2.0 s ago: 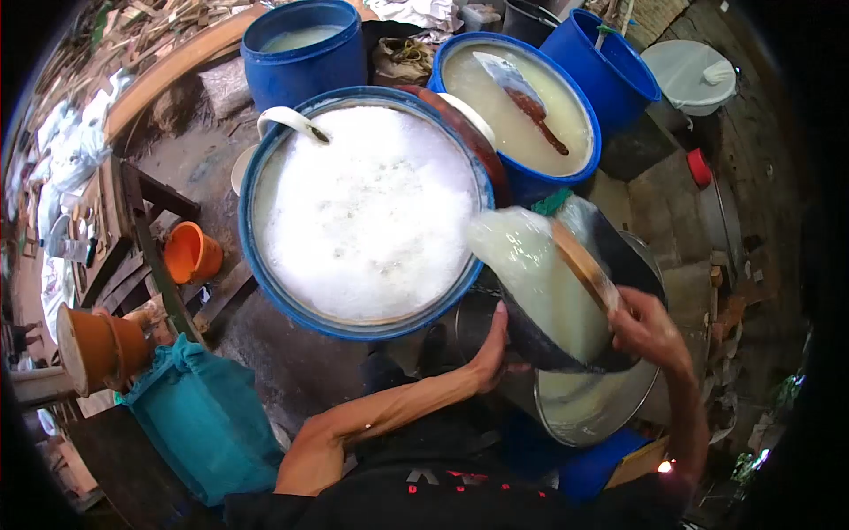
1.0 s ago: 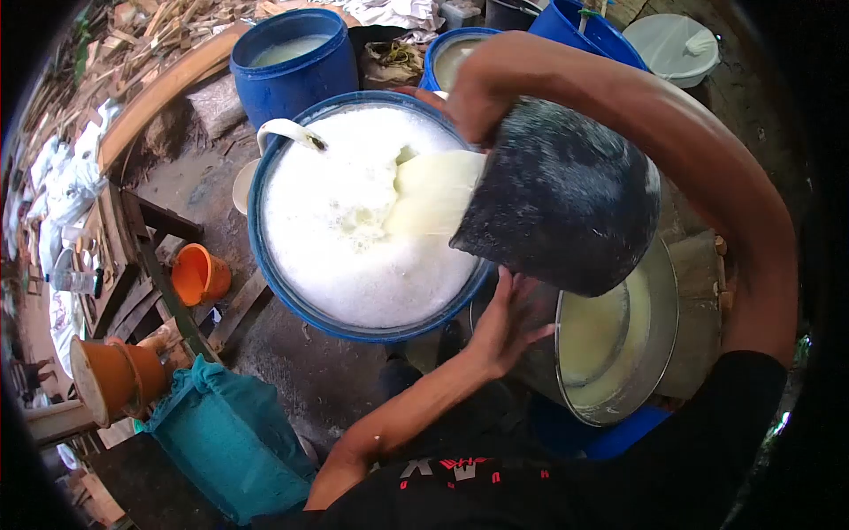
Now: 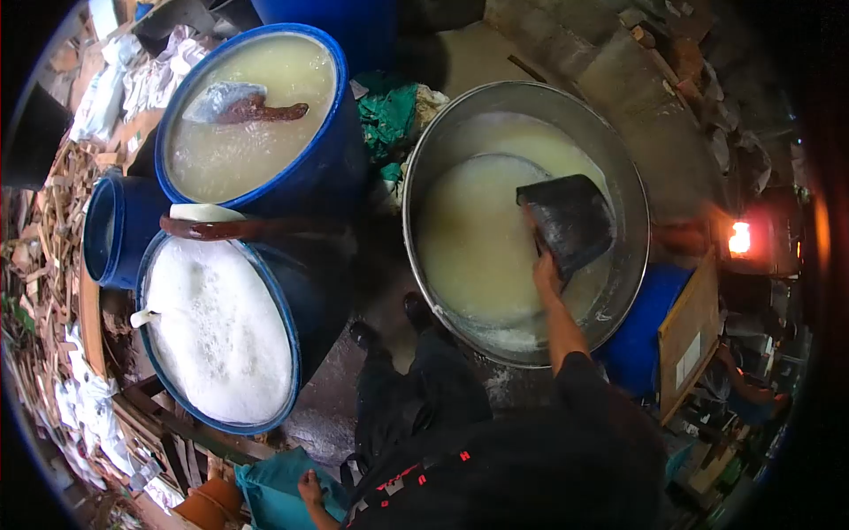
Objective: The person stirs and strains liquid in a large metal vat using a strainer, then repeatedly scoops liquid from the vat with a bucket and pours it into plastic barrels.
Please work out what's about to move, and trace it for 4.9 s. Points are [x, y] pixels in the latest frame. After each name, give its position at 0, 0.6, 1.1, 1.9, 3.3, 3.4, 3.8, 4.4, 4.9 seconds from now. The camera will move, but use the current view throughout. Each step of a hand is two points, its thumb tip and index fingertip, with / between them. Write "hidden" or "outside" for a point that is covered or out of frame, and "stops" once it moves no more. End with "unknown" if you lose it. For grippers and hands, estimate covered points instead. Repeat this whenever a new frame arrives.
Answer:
black bucket with wooden handle: [568, 223] [481, 254] [461, 281] [77, 309] [71, 250] [68, 252] [228, 230] [559, 234] [473, 249]
left hand: [310, 466]/[310, 467] [262, 462]/[258, 461] [176, 380]/[168, 368] [79, 318]/[95, 292] [91, 306]/[96, 298] [100, 325]/[101, 320] [159, 385]/[158, 383] [218, 452]/[221, 452] [196, 456]/[197, 452]
right hand: [535, 255]/[542, 245] [488, 259]/[492, 267] [490, 304]/[496, 301] [47, 295]/[54, 287] [41, 235]/[45, 219] [41, 236]/[49, 224] [248, 261]/[265, 250] [527, 261]/[529, 255] [473, 255]/[478, 262]

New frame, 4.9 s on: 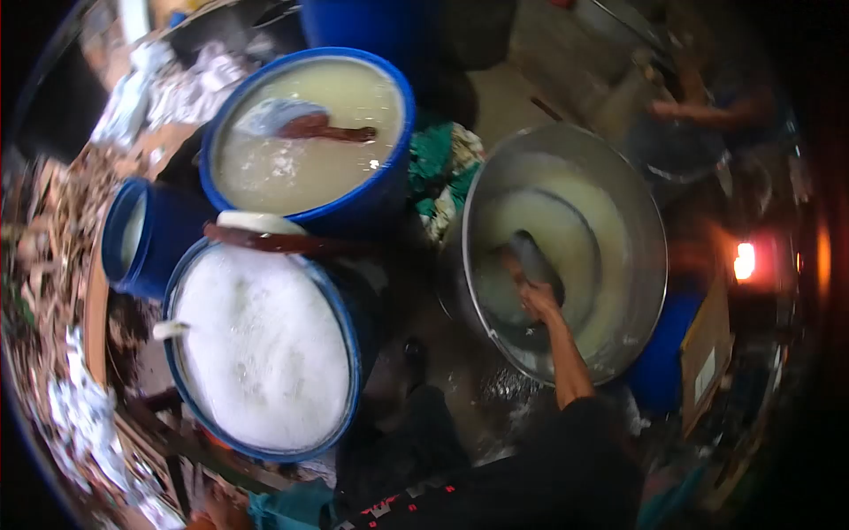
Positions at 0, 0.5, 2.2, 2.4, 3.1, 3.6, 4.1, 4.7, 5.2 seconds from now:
black bucket with wooden handle: [520, 278] [526, 305] [74, 249] [73, 241] [121, 202] [578, 249] [559, 275] [530, 291] [427, 335]
left hand: [219, 482]/[219, 477] [208, 373]/[198, 355] [88, 282]/[107, 256] [82, 275]/[95, 242] [141, 356]/[143, 354] [240, 471]/[242, 477] [233, 479]/[237, 488] [142, 418]/[140, 413] [225, 320]/[237, 298]
right hand: [520, 283]/[524, 290] [555, 310]/[553, 311] [59, 244]/[62, 230] [63, 236]/[64, 224] [93, 185]/[120, 171] [573, 263]/[581, 256] [528, 297]/[534, 289] [552, 283]/[551, 289] [481, 354]/[483, 365]

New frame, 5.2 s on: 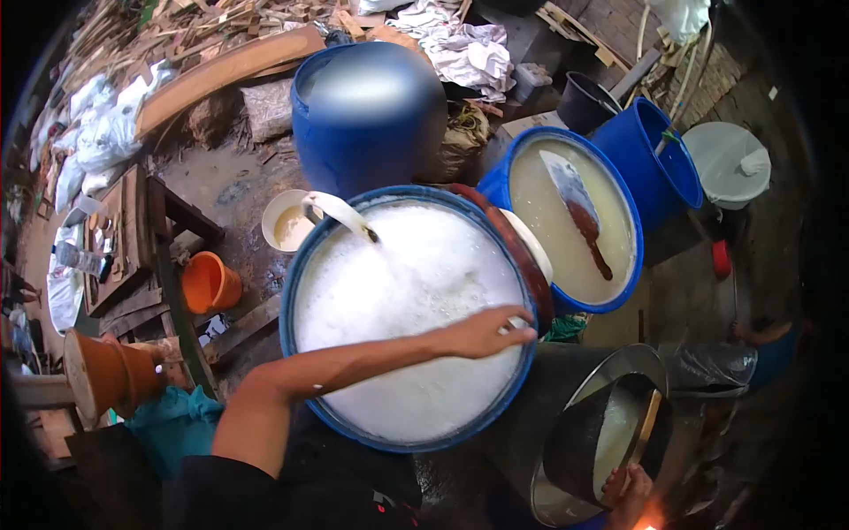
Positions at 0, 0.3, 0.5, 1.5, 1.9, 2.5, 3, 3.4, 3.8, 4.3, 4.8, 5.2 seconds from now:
black bucket with wooden handle: [606, 437] [523, 317] [427, 167] [399, 39] [427, 82] [656, 399] [600, 459] [574, 434] [576, 436] [608, 452] [492, 286] [376, 88]
left hand: [530, 332]/[530, 317] [471, 262]/[487, 283] [374, 155]/[406, 184] [363, 62]/[421, 58] [353, 102]/[378, 118] [261, 253]/[257, 254] [278, 271]/[293, 273] [279, 274]/[291, 275] [283, 279]/[295, 272] [456, 314]/[461, 291] [426, 241]/[450, 267] [333, 103]/[375, 130]
right hand: [636, 461]/[626, 467] [600, 351]/[593, 355] [474, 157]/[482, 166] [382, 15]/[401, 17] [430, 29]/[444, 39] [654, 416]/[651, 409] [578, 453]/[580, 451] [556, 426]/[556, 427] [590, 441]/[584, 442] [624, 476]/[617, 472] [562, 334]/[558, 320] [386, 39]/[392, 52]

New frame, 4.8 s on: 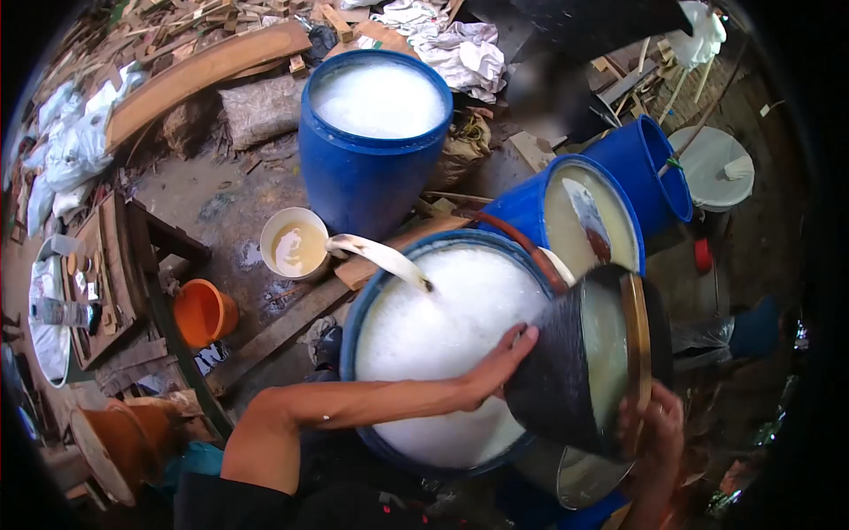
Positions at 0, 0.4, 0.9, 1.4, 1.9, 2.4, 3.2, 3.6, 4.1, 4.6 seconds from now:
black bucket with wooden handle: [588, 360] [483, 154] [458, 95] [446, 43] [516, 155] [660, 394] [572, 426] [598, 433] [624, 427] [492, 200]
left hand: [532, 323]/[526, 327] [409, 152]/[447, 182] [393, 118]/[447, 146] [414, 85]/[491, 105] [434, 186]/[438, 193] [352, 354]/[336, 337] [338, 349]/[325, 331] [368, 360]/[349, 337] [509, 331]/[513, 309] [408, 183]/[437, 194]
right hand: [646, 401]/[635, 385] [528, 112]/[522, 123] [458, 27]/[463, 31] [419, 11]/[435, 12] [542, 83]/[545, 86] [660, 410]/[658, 402] [560, 414]/[561, 413] [616, 438]/[612, 441] [648, 452]/[656, 435] [562, 154]/[558, 137]

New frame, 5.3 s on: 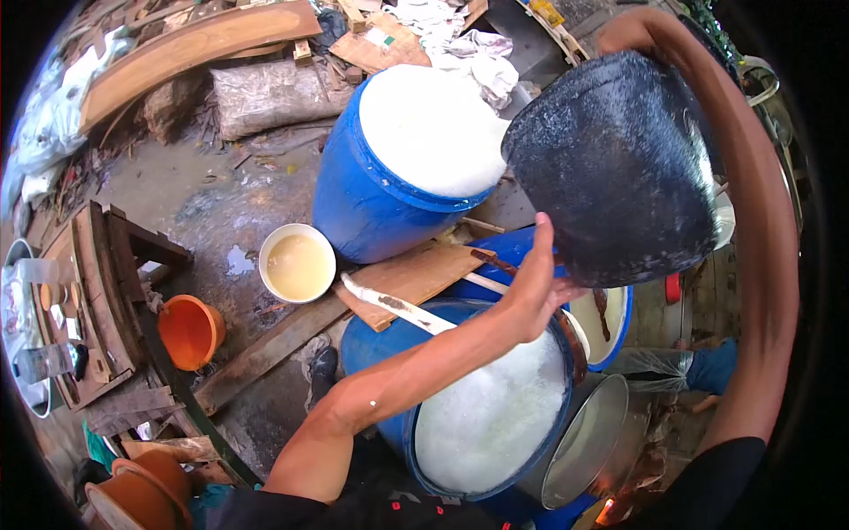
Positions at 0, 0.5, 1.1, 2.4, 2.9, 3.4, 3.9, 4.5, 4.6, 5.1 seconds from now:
black bucket with wooden handle: [610, 172] [632, 200] [622, 146] [492, 129] [546, 208] [619, 398] [618, 488] [613, 475] [603, 466] [574, 431]
left hand: [541, 211]/[576, 228] [553, 238]/[549, 243] [576, 73]/[589, 51] [479, 118]/[476, 102] [514, 302]/[522, 268] [601, 430]/[630, 392] [624, 482]/[631, 482] [572, 466]/[579, 457] [538, 475]/[538, 466] outside
right hand: [615, 75]/[610, 79] [661, 106]/[656, 103] [702, 224]/[707, 189] [526, 505]/[530, 499] [579, 481]/[586, 473] [616, 484]/[627, 479] [603, 497]/[618, 488] [607, 478]/[609, 475] [597, 469]/[602, 465] [554, 429]/[557, 424]

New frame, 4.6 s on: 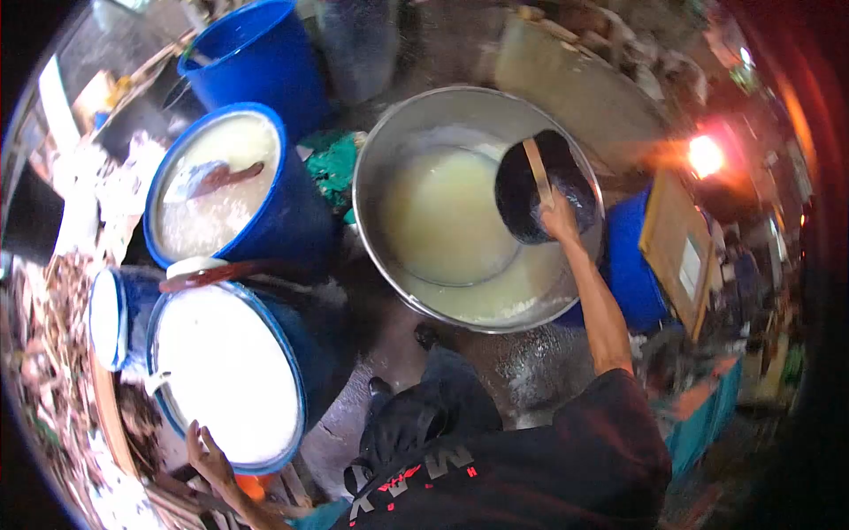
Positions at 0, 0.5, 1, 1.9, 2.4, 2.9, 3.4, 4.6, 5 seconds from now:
black bucket with wooden handle: [544, 187] [493, 189] [458, 238] [308, 316] [212, 380] [157, 391] [205, 331] [452, 231] [446, 228]
left hand: [202, 427]/[194, 420] [283, 524]/[276, 523] [318, 517]/[311, 516] [317, 369]/[352, 335] [250, 409]/[287, 366] [214, 405]/[218, 361] [278, 378]/[296, 344] [387, 476]/[386, 479] [399, 473]/[402, 476]
right hand: [541, 201]/[544, 187] [467, 221]/[467, 212] [456, 223]/[463, 227] [311, 334]/[291, 301] [166, 401]/[173, 384] [137, 405]/[139, 383] [147, 306]/[157, 284] [437, 229]/[432, 229] [466, 218]/[451, 197]

